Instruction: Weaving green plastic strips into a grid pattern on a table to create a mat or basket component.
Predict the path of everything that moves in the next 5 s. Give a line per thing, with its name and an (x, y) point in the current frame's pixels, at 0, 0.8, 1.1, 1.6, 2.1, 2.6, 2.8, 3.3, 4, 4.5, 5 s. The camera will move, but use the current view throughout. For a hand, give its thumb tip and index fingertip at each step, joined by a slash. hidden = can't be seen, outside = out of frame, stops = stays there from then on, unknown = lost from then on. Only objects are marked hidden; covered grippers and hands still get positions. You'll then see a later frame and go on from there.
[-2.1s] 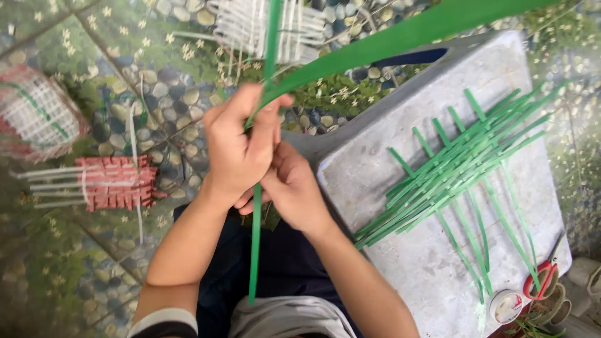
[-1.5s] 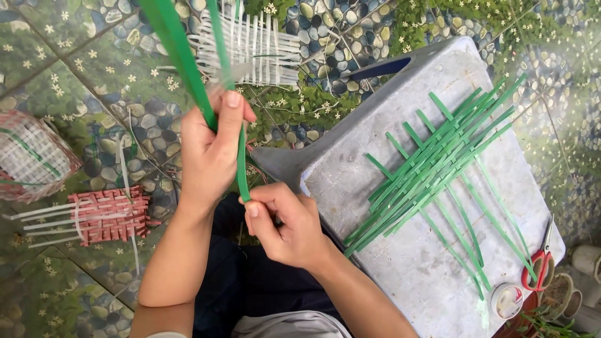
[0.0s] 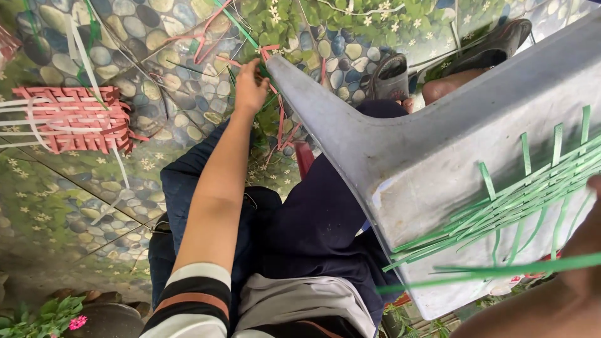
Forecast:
bundle of green plastic strips: hidden (492, 206) (463, 180) (513, 261) (473, 247) (410, 199) (337, 198) (367, 262) (492, 324) outside outside
green plastic strip: hidden hidden hidden hidden (225, 94) (198, 121) (202, 180) (344, 233) outside outside outside
dark green plastic strip: hidden hidden (136, 165) (136, 165) (120, 150) hidden hidden hidden hidden hidden hidden
left hand: (265, 77)/(260, 60) (84, 36)/(93, 32) (226, 61)/(215, 74) (237, 124)/(239, 124) (216, 94)/(218, 87) (184, 70)/(194, 46) (193, 137)/(209, 93) (356, 232)/(305, 212) outside outside outside

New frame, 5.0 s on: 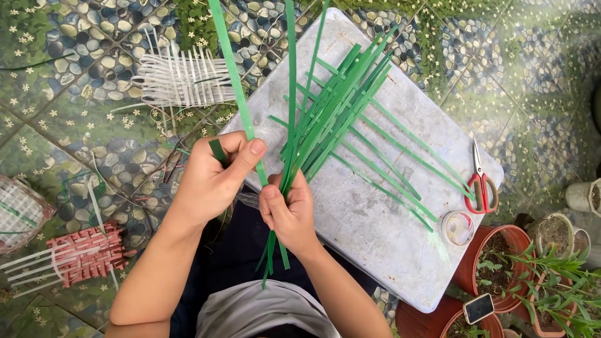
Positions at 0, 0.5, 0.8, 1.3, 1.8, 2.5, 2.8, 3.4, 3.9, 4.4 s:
bundle of green plastic strips: (292, 150) (317, 155) (337, 153) (390, 163) (502, 247) (455, 220) (427, 216) (438, 222) (437, 211) (425, 206)
dark green plastic strip: (218, 151) hidden hidden hidden (85, 181) (104, 186) (101, 186) (120, 183) (147, 102) (254, 226)
left hand: (261, 141)/(242, 176) (276, 149)/(274, 164) (277, 199)/(274, 180) (205, 161)/(213, 152) (137, 130)/(115, 115) (141, 136)/(141, 138) (146, 134)/(133, 140) (149, 133)/(149, 138) (141, 88)/(139, 95) (225, 234)/(214, 244)
right hand: (271, 183)/(270, 190) (294, 174)/(276, 184) (314, 168)/(295, 173) (358, 173)/(345, 184) (534, 239)/(510, 228) (427, 235)/(413, 235) (396, 242)/(379, 246) (406, 247)/(389, 250) (408, 239)/(390, 241) (387, 249)/(367, 253)

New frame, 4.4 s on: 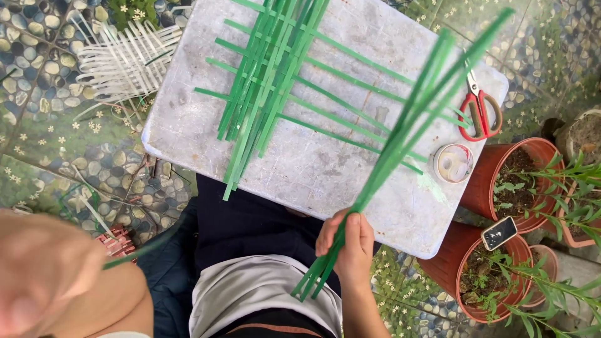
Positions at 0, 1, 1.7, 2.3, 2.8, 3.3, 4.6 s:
bundle of green plastic strips: (390, 160) (383, 131) (392, 116) (381, 120) (371, 117) (376, 117) (405, 126)
dark green plastic strip: (146, 250) (258, 90) (313, 79) (372, 105) hidden hidden hidden
light green plastic strip: hidden hidden hidden hidden hidden (361, 115) (336, 116)
left hand: (22, 308)/(28, 316) (259, 102)/(273, 116) (323, 82)/(307, 80) (366, 126)/(361, 124) (369, 139)/(365, 155) (367, 148)/(341, 159) (334, 149)/(316, 163)
right hand: (352, 218)/(330, 227) (342, 179)/(327, 177) (349, 170)/(336, 168) (331, 197)/(331, 172) (353, 182)/(332, 166) (344, 175)/(330, 182) (383, 189)/(401, 179)

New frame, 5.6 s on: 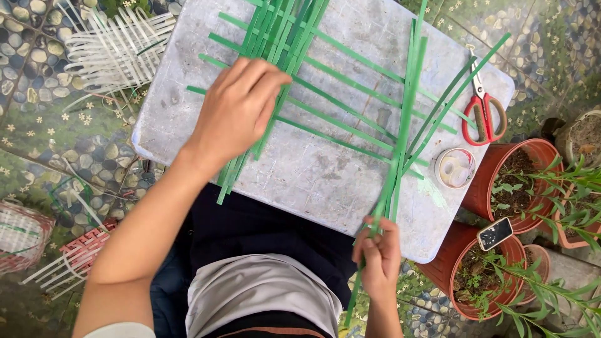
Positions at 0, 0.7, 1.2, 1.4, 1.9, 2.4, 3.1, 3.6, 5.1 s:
light green plastic strip: (380, 211) (328, 243) (325, 238) (327, 241) (350, 214) (342, 198) (346, 125) (349, 122) (338, 220)
left hand: (277, 97)/(292, 86) (279, 93)/(287, 91) (256, 89)/(286, 83) (243, 95)/(282, 91) (242, 109)/(280, 95) (243, 113)/(280, 95) (246, 111)/(281, 94) (248, 108)/(284, 95) (274, 133)/(288, 83)
right hand: (368, 239)/(363, 224) (337, 272)/(332, 270) (330, 261)/(324, 260) (332, 262)/(326, 264) (335, 238)/(330, 246) (332, 232)/(339, 250) (330, 146)/(316, 139) (335, 140)/(322, 130) (336, 234)/(338, 251)

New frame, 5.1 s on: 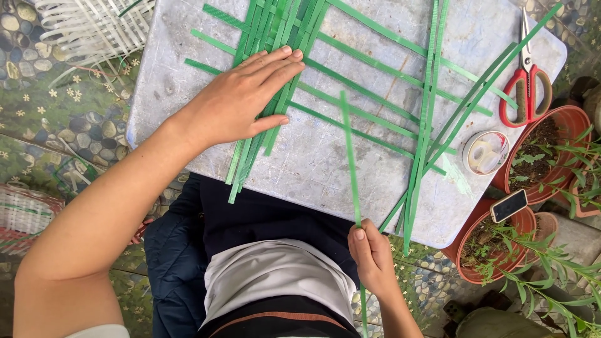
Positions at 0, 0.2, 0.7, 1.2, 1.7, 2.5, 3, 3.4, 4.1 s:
light green plastic strip: (358, 216) (350, 222) (355, 213) (377, 206) (384, 204) (356, 169) (366, 160) (362, 159) (356, 166)
left hand: (287, 123)/(303, 64) (287, 123)/(304, 64) (285, 124)/(306, 70) (280, 120)/(314, 67) (281, 120)/(314, 67) (283, 120)/(324, 37) (277, 114)/(323, 38) (276, 109)/(324, 35) (342, 46)/outside
right hand: (356, 231)/(358, 248) (350, 234)/(358, 256) (354, 225)/(351, 206) (381, 218)/(379, 199) (383, 214)/(378, 190) (356, 173)/(359, 150) (363, 166)/(370, 145) (360, 166)/(363, 145) (354, 172)/(349, 172)

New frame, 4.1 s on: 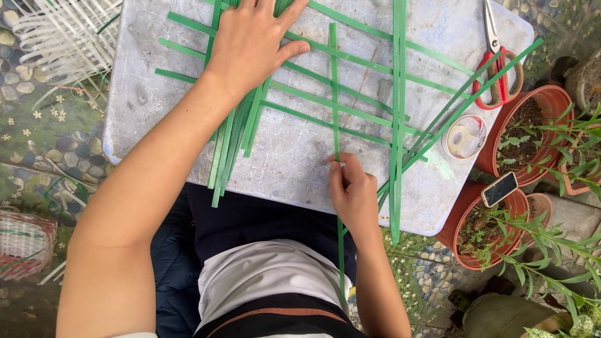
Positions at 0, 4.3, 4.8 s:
light green plastic strip: (337, 160) (293, 123) (293, 121)
right hand: (335, 166)/(331, 166) (306, 57)/(337, 26) (306, 59)/(339, 23)

